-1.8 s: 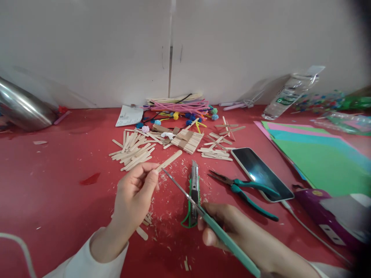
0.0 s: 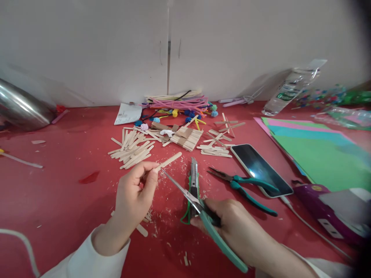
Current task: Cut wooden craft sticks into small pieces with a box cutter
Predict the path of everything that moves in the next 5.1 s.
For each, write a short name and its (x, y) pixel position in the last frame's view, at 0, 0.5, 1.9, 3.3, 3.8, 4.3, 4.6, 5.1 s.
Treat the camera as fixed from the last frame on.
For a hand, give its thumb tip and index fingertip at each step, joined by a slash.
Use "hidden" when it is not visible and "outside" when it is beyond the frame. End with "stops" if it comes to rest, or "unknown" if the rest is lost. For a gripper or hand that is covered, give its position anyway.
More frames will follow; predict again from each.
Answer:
green-handled scissors: (197, 205) (199, 208) (199, 205) (198, 205) (198, 205) (200, 206) (198, 203) (221, 199)
right hand: (188, 220)/(210, 227) (193, 236)/(202, 229) (199, 229)/(206, 231) (199, 231)/(203, 230) (192, 230)/(205, 231) (189, 228)/(209, 230) (190, 215)/(208, 222) (215, 214)/(231, 224)

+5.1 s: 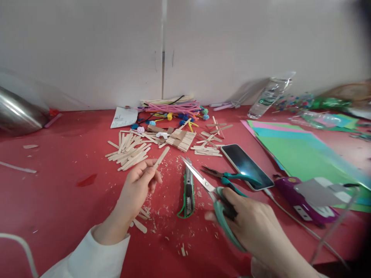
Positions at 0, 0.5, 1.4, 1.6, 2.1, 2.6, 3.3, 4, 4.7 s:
wooden craft stick: (159, 161) (172, 171) (180, 171) (179, 170) (169, 169) (170, 170) (167, 183) stops
green-handled scissors: (213, 192) (229, 222) hidden hidden (222, 205) (217, 181) stops
green and black box cutter: (188, 190) (188, 190) (188, 190) (188, 190) (188, 190) (188, 190) (199, 173) (196, 199) (196, 204)
left hand: (156, 166)/(157, 166) (174, 175)/(164, 183) (179, 179)/(174, 187) (179, 178)/(172, 185) (171, 173)/(163, 188) (168, 176)/(163, 190) (162, 183)/(165, 188) (164, 185)/(164, 191) (163, 186)/(164, 192)
right hand: (208, 206)/(223, 214) (216, 233)/(235, 243) unknown

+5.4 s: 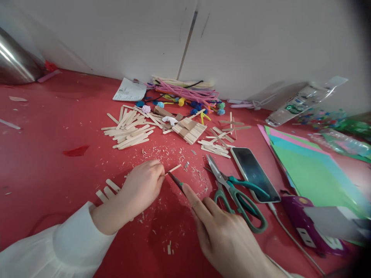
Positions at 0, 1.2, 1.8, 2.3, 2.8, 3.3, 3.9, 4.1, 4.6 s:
wooden craft stick: (167, 173) (174, 187) (174, 190) (177, 181) (187, 206) (184, 193) (177, 183) stops
green and black box cutter: (190, 198) (200, 191) (217, 181) (212, 180) (205, 182) (203, 183) (198, 217) (196, 218) (195, 220)
left hand: (159, 173)/(158, 182) (171, 179)/(168, 173) (176, 179)/(176, 183) (173, 178)/(170, 182) (184, 207)/(183, 205) (178, 192)/(177, 197) (172, 182)/(169, 189) stops
right hand: (203, 213)/(184, 187) (200, 199)/(196, 172) (212, 191)/(213, 167) (209, 191)/(210, 169) (199, 192)/(199, 178) (201, 193)/(199, 179) (203, 241)/(200, 206) (201, 240)/(196, 207) (200, 242)/(195, 208)

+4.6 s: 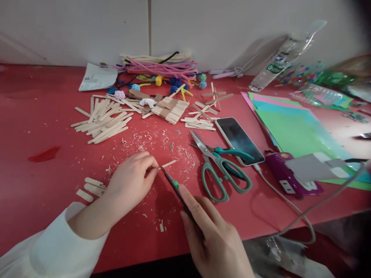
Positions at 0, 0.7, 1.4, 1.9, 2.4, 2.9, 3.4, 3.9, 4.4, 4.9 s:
wooden craft stick: (161, 167) (162, 168) (162, 169) (163, 169) (163, 168) (163, 168) (163, 168) (160, 156) (149, 141) (143, 131)
green and black box cutter: (183, 197) (177, 192) (179, 196) (180, 198) (183, 201) (183, 201) (187, 203) (202, 130) (173, 129) (166, 137)
left hand: (153, 166)/(154, 175) (151, 167)/(153, 175) (153, 167)/(155, 176) (154, 167)/(156, 175) (155, 167)/(155, 175) (155, 168)/(156, 175) (155, 168)/(156, 175) (152, 155)/(154, 157) (149, 139)/(147, 138) (157, 132)/(151, 142)
right hand: (187, 216)/(180, 186) (183, 211)/(175, 183) (184, 216)/(177, 187) (185, 211)/(176, 183) (186, 215)/(179, 186) (187, 215)/(180, 187) (191, 217)/(184, 188) (192, 145)/(193, 142) (164, 145)/(172, 145) (161, 150)/(166, 148)

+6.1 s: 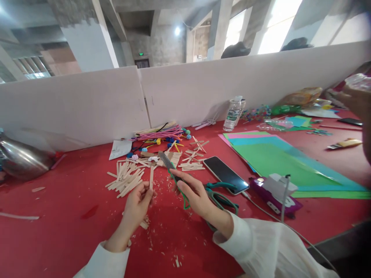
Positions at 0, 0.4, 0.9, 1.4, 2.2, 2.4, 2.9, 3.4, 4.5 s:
wooden craft stick: (151, 184) (152, 185) (164, 203) (172, 215) (177, 224) stops
green and black box cutter: (177, 178) (176, 182) (192, 190) (216, 241) (211, 251) (209, 251) (206, 250) (206, 251) (212, 243)
left hand: (156, 188)/(154, 191) (158, 188)/(156, 189) (165, 203)/(160, 200) (170, 231)/(170, 208) (176, 232)/(177, 212) stops
right hand: (179, 181)/(169, 170) (175, 185)/(168, 171) (180, 194)/(178, 188) (206, 240)/(196, 226) (190, 232)/(183, 222) (189, 234)/(180, 223) (187, 232)/(176, 221) (186, 234)/(175, 220) (189, 228)/(184, 221)

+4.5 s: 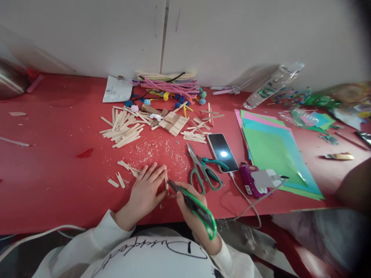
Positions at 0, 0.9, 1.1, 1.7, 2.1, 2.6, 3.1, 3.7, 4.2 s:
green and black box cutter: (195, 206) (189, 213) (188, 213) (179, 209) (200, 193) (190, 214) (181, 214) (199, 195) (192, 215)
right hand: (178, 191)/(175, 185) (173, 195)/(169, 186) (174, 195)/(168, 186) (169, 191)/(164, 187) (185, 183)/(180, 181) (175, 197)/(171, 190) (169, 195)/(166, 190) (184, 185)/(181, 182) (175, 199)/(171, 190)

